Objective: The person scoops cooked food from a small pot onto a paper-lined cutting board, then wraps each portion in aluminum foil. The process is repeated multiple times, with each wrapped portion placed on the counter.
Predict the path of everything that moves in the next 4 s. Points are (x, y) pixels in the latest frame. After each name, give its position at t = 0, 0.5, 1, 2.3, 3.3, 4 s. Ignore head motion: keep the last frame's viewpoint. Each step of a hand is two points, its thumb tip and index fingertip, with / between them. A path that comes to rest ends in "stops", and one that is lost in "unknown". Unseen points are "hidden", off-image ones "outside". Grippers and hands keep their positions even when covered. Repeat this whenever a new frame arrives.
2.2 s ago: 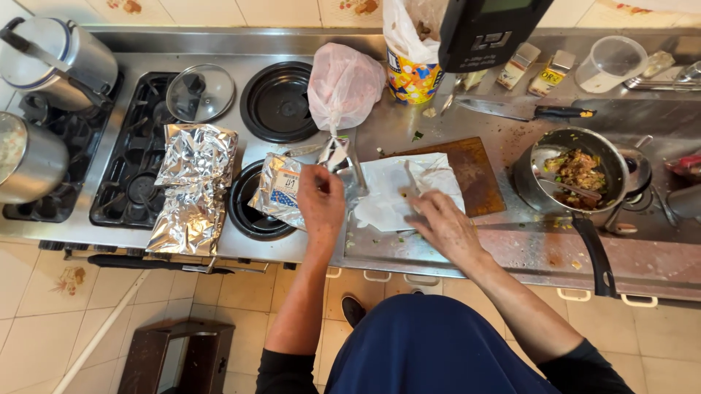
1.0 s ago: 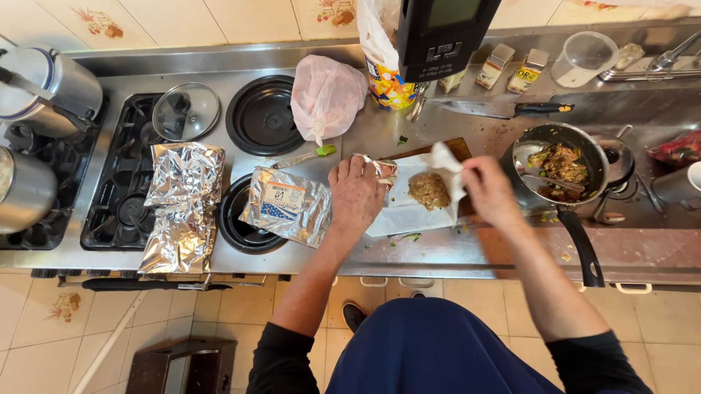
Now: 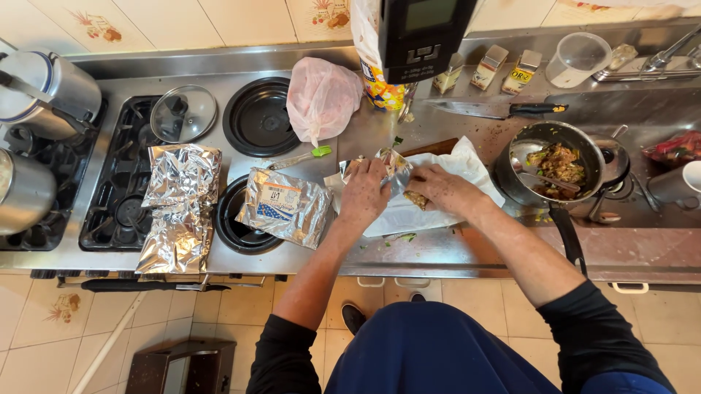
aluminum foil sheet: (386, 171) (397, 176) (415, 186) (428, 194) (428, 199) (411, 204)
flattened meat and vegetable patty: (417, 197) (441, 186) (446, 183) (440, 176) (430, 189) hidden
left hand: (389, 186)/(381, 178) (378, 176)/(376, 175) (412, 183)/(407, 180) (419, 199)/(411, 198) (413, 188)/(409, 193) (414, 187)/(408, 187)
right hand: (429, 208)/(407, 188) (438, 199)/(442, 166) (455, 192)/(458, 152) (428, 182)/(451, 156) (439, 190)/(444, 172) (429, 201)/(432, 197)

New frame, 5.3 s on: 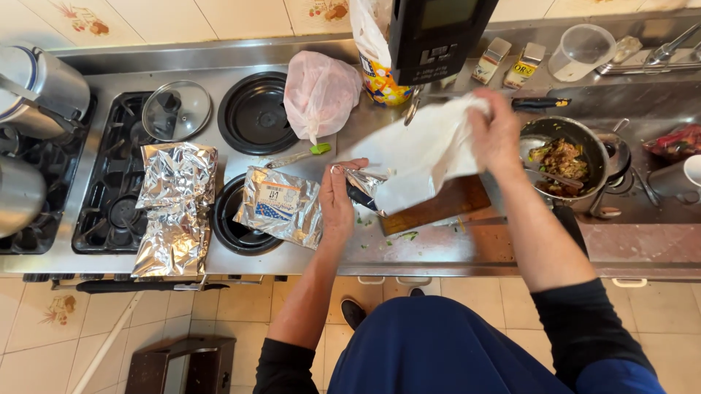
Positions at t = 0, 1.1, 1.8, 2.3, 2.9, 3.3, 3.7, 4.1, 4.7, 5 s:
white parchment paper: (422, 151) (438, 129) stops
aluminum foil sheet: (365, 184) (412, 203) (422, 204) (423, 194) (414, 182) (408, 184) (402, 185) (401, 180) (429, 188) (433, 198)
left hand: (334, 166)/(356, 173) (422, 218)/(418, 179) (428, 224)/(419, 183) (411, 200)/(405, 199) (407, 186)/(406, 191) (426, 220)/(436, 207) (395, 221)/(399, 218) (392, 217)/(384, 223) (449, 226)/(454, 225) (446, 243)/(438, 236)
right hand: (470, 115)/(474, 95) (417, 190)/(404, 171) (430, 212)/(419, 194) (422, 213)/(428, 200) (449, 158)/(449, 160) (429, 188)/(439, 161) (422, 157)/(418, 151) (417, 145)/(416, 142) (454, 158)/(444, 154) (462, 174)/(450, 162)

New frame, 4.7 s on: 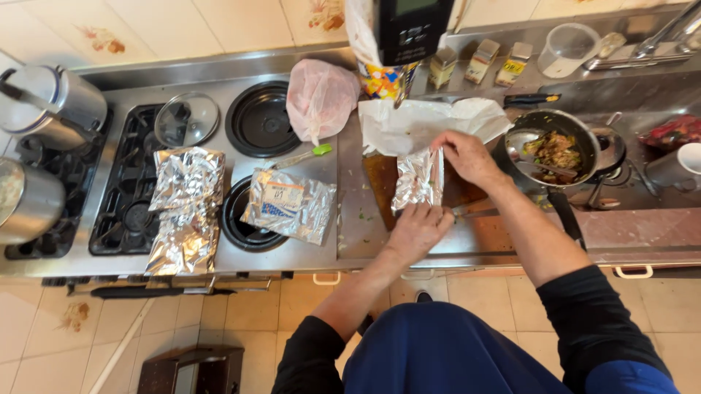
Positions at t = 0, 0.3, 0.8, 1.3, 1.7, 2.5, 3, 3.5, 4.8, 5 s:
left hand: (439, 216)/(443, 215) (437, 232)/(428, 226) (390, 221)/(388, 221) (386, 216)/(384, 218) (384, 209)/(383, 210) (385, 207)/(383, 208) (384, 204)/(381, 205) (391, 199)/(387, 197) (446, 201)/(435, 169) (447, 202)/(434, 168)
right hand: (441, 151)/(432, 148) (449, 166)/(437, 155) (383, 195)/(390, 180) (380, 198)/(386, 186) (385, 204)/(385, 171) (388, 208)/(402, 170) (380, 219)/(390, 175) (383, 219)/(402, 176) (437, 167)/(439, 162) (438, 166)/(440, 163)

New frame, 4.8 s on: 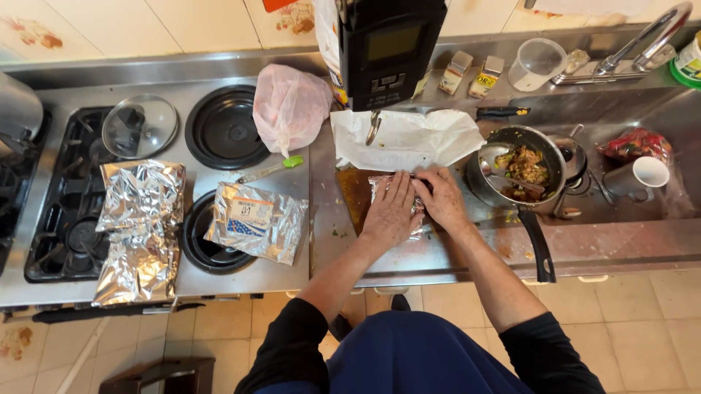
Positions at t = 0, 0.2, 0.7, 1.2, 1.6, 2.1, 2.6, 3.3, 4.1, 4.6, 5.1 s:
white parchment paper: (405, 139) (405, 139) (405, 139) (405, 139) (405, 139) (405, 139) (405, 139) (388, 145) (410, 141) (373, 168) (379, 172)
aluminum foil sheet: (398, 202) (398, 204) (403, 207) (388, 200) (307, 209) (104, 172) (139, 196) stops
metal spoon: (505, 178) (505, 178) (505, 178) hidden hidden hidden hidden hidden hidden (483, 172) (507, 170)
left hand: (425, 219)/(413, 185) (426, 220)/(412, 184) (417, 207)/(406, 179) (374, 196)/(343, 165) (291, 218)/(294, 209) (110, 175)/(109, 181) (105, 192)/(65, 172) (223, 206)/(217, 198) (355, 168)/(361, 158) (334, 212)/(333, 210) (540, 290)/(524, 274)
right hand: (415, 184)/(417, 177) (416, 181)/(417, 178) (418, 176)/(420, 176) (403, 170)/(404, 169) (313, 169)/(313, 169) (281, 195)/(276, 187) (330, 206)/(325, 197) (436, 158)/(462, 128) (432, 182)/(434, 156) (506, 177)/(508, 171) (496, 175)/(499, 175)

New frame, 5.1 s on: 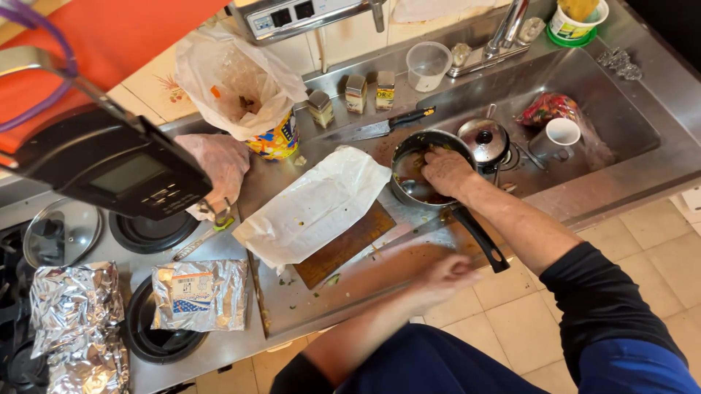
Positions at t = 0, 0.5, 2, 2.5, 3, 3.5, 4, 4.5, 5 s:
scoop of meat and vegetable mixture: hidden hidden (426, 169) (413, 170) (409, 162) (333, 189) (324, 225) stops
small pot with long black handle: (432, 170) (426, 155) (428, 173) (422, 182) (432, 189) stops
metal spoon: (426, 170) (447, 162) (425, 181) (427, 178) (422, 170) (345, 197) (336, 224) (333, 224) (347, 204)
left hand: (482, 274)/(470, 261) (449, 226)/(447, 232) (419, 246)/(417, 261) (414, 243)/(421, 256) (407, 251)/(400, 264) (328, 256)/(326, 256) (328, 248)/(312, 238) (326, 250)/(303, 229) (325, 248)/(307, 230)
right hand: (422, 175)/(426, 173) (468, 163)/(466, 160) (431, 185)/(424, 183) (444, 182)/(438, 178) (438, 173)/(433, 169) (360, 195)/(357, 193) (350, 227)/(348, 224) (358, 229)/(350, 228) (374, 216)/(365, 210)

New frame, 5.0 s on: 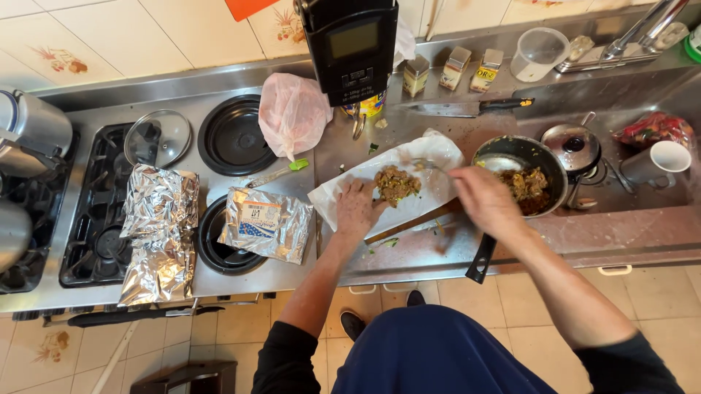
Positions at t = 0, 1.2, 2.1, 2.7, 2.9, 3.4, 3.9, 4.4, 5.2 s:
white parchment paper: (389, 182) (389, 184) (358, 197) (358, 194) (360, 191) (358, 196) (363, 197) (368, 193) (379, 185)
scoop of meat and vegetable mixture: (395, 184) (395, 184) hidden hidden hidden hidden hidden (397, 198) (398, 198)
metal spoon: (429, 165) (517, 195) stops
left hand: (387, 206)/(375, 185) (368, 181)/(365, 169) (350, 235)/(353, 223) (354, 233)/(356, 221) (354, 232)/(356, 221) (352, 239)/(354, 227) (353, 234)/(354, 230) (344, 231)/(348, 226) (382, 224)/(380, 226)
right hand: (454, 184)/(447, 177) (451, 162)/(450, 141) (381, 190)/(373, 183) (373, 196)/(380, 188) (369, 194)/(377, 185) (380, 192)/(385, 188) (402, 186)/(396, 185) (408, 198)/(410, 176) (417, 189)/(431, 183)

